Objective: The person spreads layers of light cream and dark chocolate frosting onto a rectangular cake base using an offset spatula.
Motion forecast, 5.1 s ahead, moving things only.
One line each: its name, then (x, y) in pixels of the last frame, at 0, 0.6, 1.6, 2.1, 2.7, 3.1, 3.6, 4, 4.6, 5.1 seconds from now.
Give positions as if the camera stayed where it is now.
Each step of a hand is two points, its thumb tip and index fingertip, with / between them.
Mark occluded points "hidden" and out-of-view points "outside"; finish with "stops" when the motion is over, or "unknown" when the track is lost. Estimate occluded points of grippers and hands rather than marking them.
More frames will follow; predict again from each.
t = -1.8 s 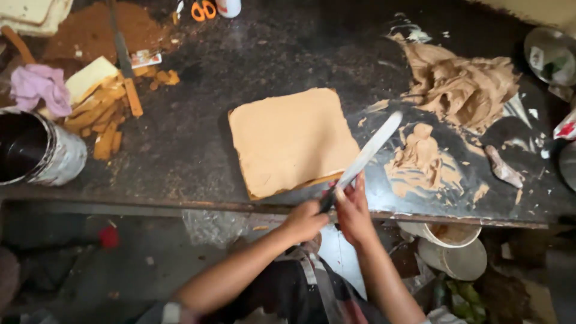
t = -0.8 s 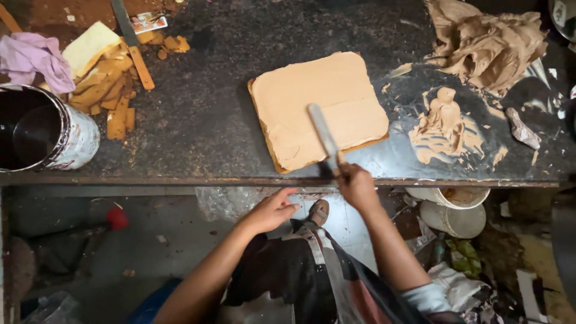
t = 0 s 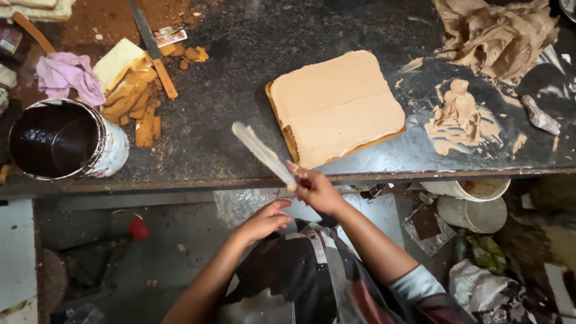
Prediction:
metal icing spatula with black handle: (273, 162) (490, 202) (477, 113) (528, 110) (435, 99) (482, 150) (147, 123) (39, 138) (141, 9) (183, 66)
pink cloth: (69, 76) (69, 76) (69, 76) (69, 76) (69, 76) (69, 76) (69, 76) (31, 36) (137, 55) outside
left hand: (289, 219)/(291, 204) (448, 216)/(441, 196) (443, 156)/(422, 159) (474, 154)/(451, 153) (419, 151)/(408, 172) (401, 188)/(385, 180) (172, 184)/(184, 194) (76, 188)/(97, 190) (153, 68)/(168, 76) (180, 131)/(181, 140)
right hand: (293, 190)/(288, 169) (469, 130)/(468, 125) (485, 139)/(500, 107) (528, 132)/(499, 126) (421, 138)/(413, 134) (497, 111)/(496, 103) (227, 79)/(215, 51) (66, 32)/(61, 20) (156, 51)/(147, 50) outside

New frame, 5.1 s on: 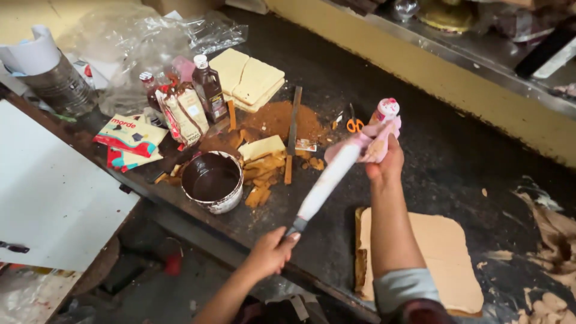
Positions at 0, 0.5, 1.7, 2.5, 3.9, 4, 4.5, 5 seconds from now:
metal icing spatula with black handle: (321, 192) (313, 157) (294, 210) (300, 216) (451, 277) (469, 282) (492, 283) (475, 281)
pink cloth: (378, 140) (304, 180) (307, 169) stops
white bucket of dark chocolate: (212, 182) (212, 182) (213, 189) (216, 189) (410, 203) (435, 209) (494, 220) (482, 193)
left hand: (297, 233)/(291, 238) (294, 194)/(287, 174) (192, 182)/(188, 183) (229, 177)/(236, 175) (377, 201)/(370, 186) (400, 206)/(390, 191) (436, 211)/(425, 195) (409, 176)/(398, 172)
right hand: (387, 131)/(380, 124) (308, 172)/(307, 174) (305, 209)/(290, 205) (304, 218)/(291, 227) (461, 310)/(460, 280) (479, 314)/(477, 286) (502, 311)/(499, 291) (482, 311)/(483, 290)

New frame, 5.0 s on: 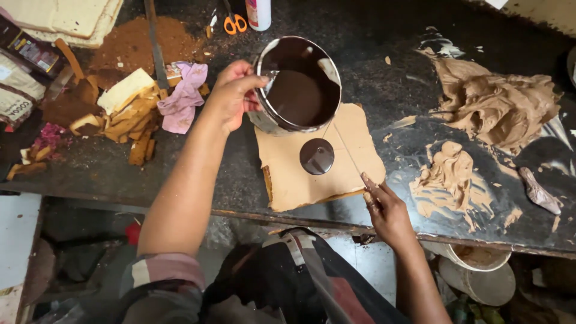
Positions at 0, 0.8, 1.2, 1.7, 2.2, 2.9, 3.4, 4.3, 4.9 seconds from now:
metal icing spatula with black handle: (358, 170) (341, 179) (341, 192) (340, 174) (322, 181) (335, 186) (336, 176) (365, 153) (349, 178)
white bucket of dark chocolate: (295, 86) (214, 61) (219, 66) stops
left hand: (264, 79)/(251, 78) (221, 83)/(215, 82) (224, 101)/(220, 97) (227, 178)/(227, 170) (235, 184)/(236, 173) (239, 190)/(240, 177) (240, 192)/(241, 178) (232, 196)/(232, 181) (237, 194)/(238, 180)
right hand: (365, 196)/(366, 176) (341, 219)/(347, 197) (343, 222)/(345, 207) (350, 209)/(351, 192) (330, 213)/(332, 199) (346, 223)/(349, 206) (336, 207)/(341, 193) (373, 183)/(370, 171) (350, 206)/(353, 199)

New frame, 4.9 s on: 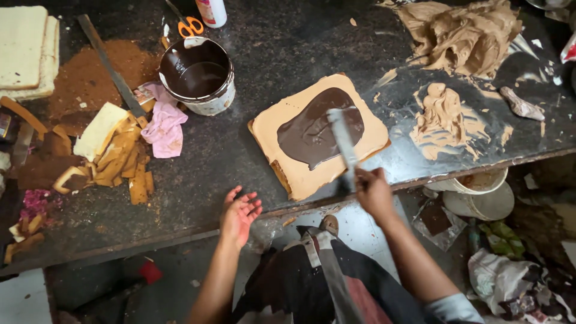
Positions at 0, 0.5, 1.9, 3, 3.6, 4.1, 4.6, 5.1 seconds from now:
metal icing spatula with black handle: (347, 151) (340, 182) (344, 151) (324, 139) (316, 176) (341, 192) (327, 195) (313, 198)
left hand: (244, 201)/(239, 187) (243, 203)/(239, 188) (240, 202)/(237, 190) (239, 208)/(235, 195) (238, 207)/(238, 194) (244, 207)/(241, 193) (243, 214)/(240, 202) (229, 219)/(231, 205)
right hand: (356, 178)/(357, 170) (359, 212)/(355, 198) (354, 183)/(352, 167) (335, 165)/(332, 157) (333, 205)/(330, 191) (361, 224)/(357, 208) (348, 224)/(341, 208) (327, 233)/(325, 216)

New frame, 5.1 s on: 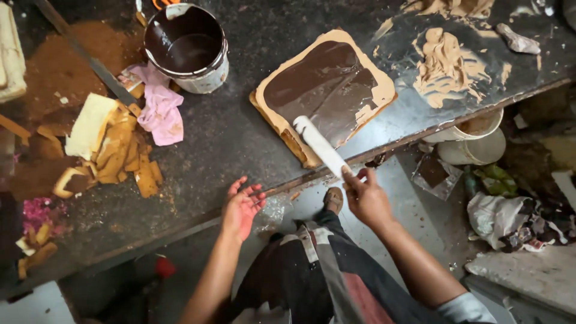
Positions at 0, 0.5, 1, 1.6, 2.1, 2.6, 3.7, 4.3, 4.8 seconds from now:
metal icing spatula with black handle: (329, 156) (379, 113) (319, 142) (320, 122) (323, 102) (301, 120) (349, 83) (375, 82) (371, 108)
left hand: (246, 192)/(244, 178) (242, 192)/(239, 175) (252, 183)/(248, 169) (248, 190)/(243, 174) (247, 192)/(242, 175) (247, 190)/(242, 174) (257, 195)/(247, 179) (259, 192)/(250, 175) (265, 186)/(258, 168)
right hand: (349, 188)/(345, 172) (389, 144)/(389, 130) (342, 168)/(334, 152) (335, 146)/(330, 137) (336, 126)/(332, 115) (320, 143)/(314, 130) (369, 104)/(362, 91) (389, 110)/(381, 95) (394, 129)/(387, 114)

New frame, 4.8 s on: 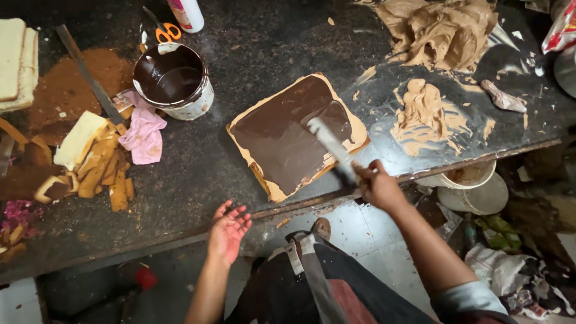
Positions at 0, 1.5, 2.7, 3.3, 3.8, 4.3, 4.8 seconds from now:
metal icing spatula with black handle: (340, 154) (274, 174) (360, 163) (345, 184) (377, 152) (365, 141) (362, 125)
left hand: (232, 220)/(230, 201) (228, 226)/(230, 206) (243, 221)/(243, 203) (241, 220)/(242, 202) (243, 217)/(243, 198) (241, 216)/(240, 199) (237, 221)/(235, 201)
right hand: (361, 176)/(355, 161) (286, 201)/(284, 188) (366, 195)/(368, 181) (359, 209)/(355, 196) (387, 182)/(387, 167) (377, 168)/(376, 156) (366, 146)/(364, 138)

